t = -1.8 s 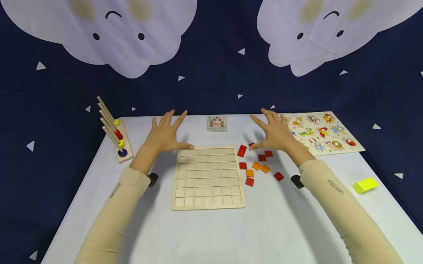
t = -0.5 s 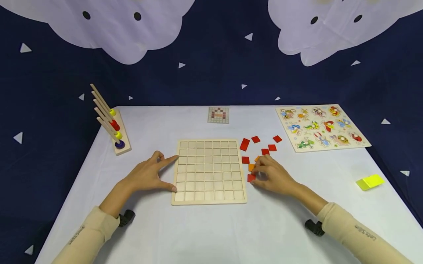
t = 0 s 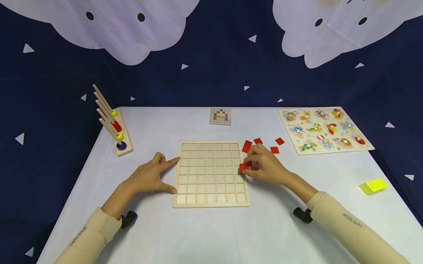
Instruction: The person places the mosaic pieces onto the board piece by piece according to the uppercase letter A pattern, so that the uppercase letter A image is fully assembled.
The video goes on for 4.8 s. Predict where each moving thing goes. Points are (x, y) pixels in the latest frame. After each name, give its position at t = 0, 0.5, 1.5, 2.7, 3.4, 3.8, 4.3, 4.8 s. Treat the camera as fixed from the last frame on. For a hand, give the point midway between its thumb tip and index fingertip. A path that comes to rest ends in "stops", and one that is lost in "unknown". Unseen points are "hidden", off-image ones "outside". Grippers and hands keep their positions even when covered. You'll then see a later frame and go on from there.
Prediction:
red square tile: (243, 168) (220, 152) (210, 146) stops
red square tile: (248, 163) (248, 163) (248, 163) (248, 162) (224, 161) (206, 156) (201, 154) (202, 154)
right hand: (245, 170) (221, 153) (216, 147) (248, 165) (225, 162) (207, 158) (202, 156) (227, 151)

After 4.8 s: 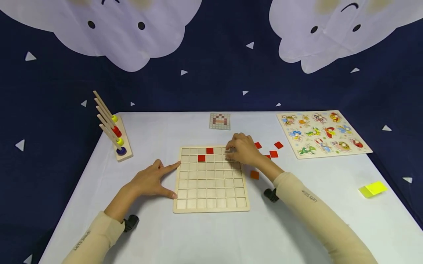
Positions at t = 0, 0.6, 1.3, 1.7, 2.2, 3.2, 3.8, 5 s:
red square tile: (245, 153) (246, 153) (238, 156) (210, 163) (193, 165) stops
red square tile: (247, 146) (247, 146) (247, 146) (247, 146) (247, 146) (247, 146) (249, 147) (196, 173)
right hand: (226, 155) (247, 156) (240, 158) (212, 164) (195, 167) (244, 145) (250, 148) (197, 174)

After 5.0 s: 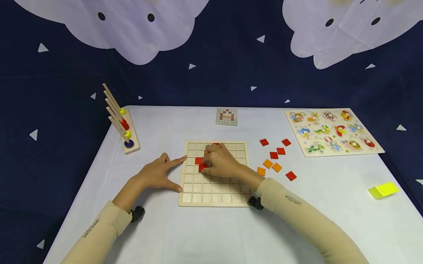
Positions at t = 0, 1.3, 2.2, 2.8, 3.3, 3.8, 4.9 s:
red square tile: (264, 142) hidden (262, 144) (224, 162) (203, 175) (197, 177) (198, 177)
right hand: (203, 170) (252, 141) (265, 146) (226, 164) (206, 178) (201, 180) (271, 155)

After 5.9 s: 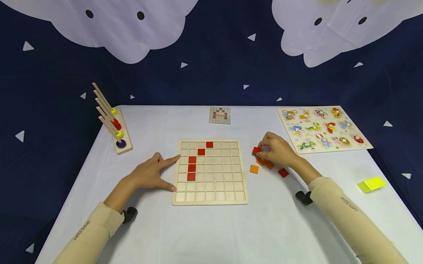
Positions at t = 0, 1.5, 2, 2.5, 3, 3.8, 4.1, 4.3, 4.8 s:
red square tile: (256, 151) (218, 152) stops
red square tile: (274, 149) (274, 149) (274, 147) (274, 149) (253, 151) (227, 159) stops
right hand: (259, 153) (224, 152) (267, 147) (275, 151) (253, 153) (226, 161) (226, 161) (236, 154) (277, 139)

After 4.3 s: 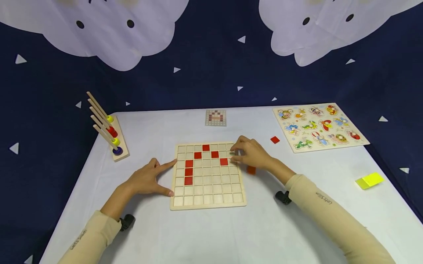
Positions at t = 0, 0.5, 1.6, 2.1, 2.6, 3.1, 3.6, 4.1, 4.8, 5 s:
red square tile: (275, 139) (274, 139) (246, 154) (225, 169) stops
red square tile: (280, 172) (280, 172) (280, 172) (280, 172) (280, 172) (280, 172) (280, 171) (279, 171) (237, 174) (228, 177)
right hand: (232, 156) (273, 139) (248, 156) (225, 172) (226, 171) (261, 166) (282, 172) (284, 174) (241, 177) (232, 180)

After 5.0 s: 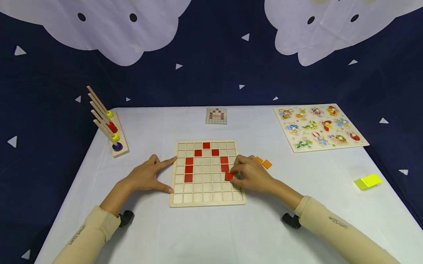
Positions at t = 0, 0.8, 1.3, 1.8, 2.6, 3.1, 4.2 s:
orange square tile: hidden hidden (251, 169) (244, 166) (199, 168) stops
right hand: (232, 178) (237, 172) (252, 171) (245, 169) (201, 170) (197, 172) (260, 163)

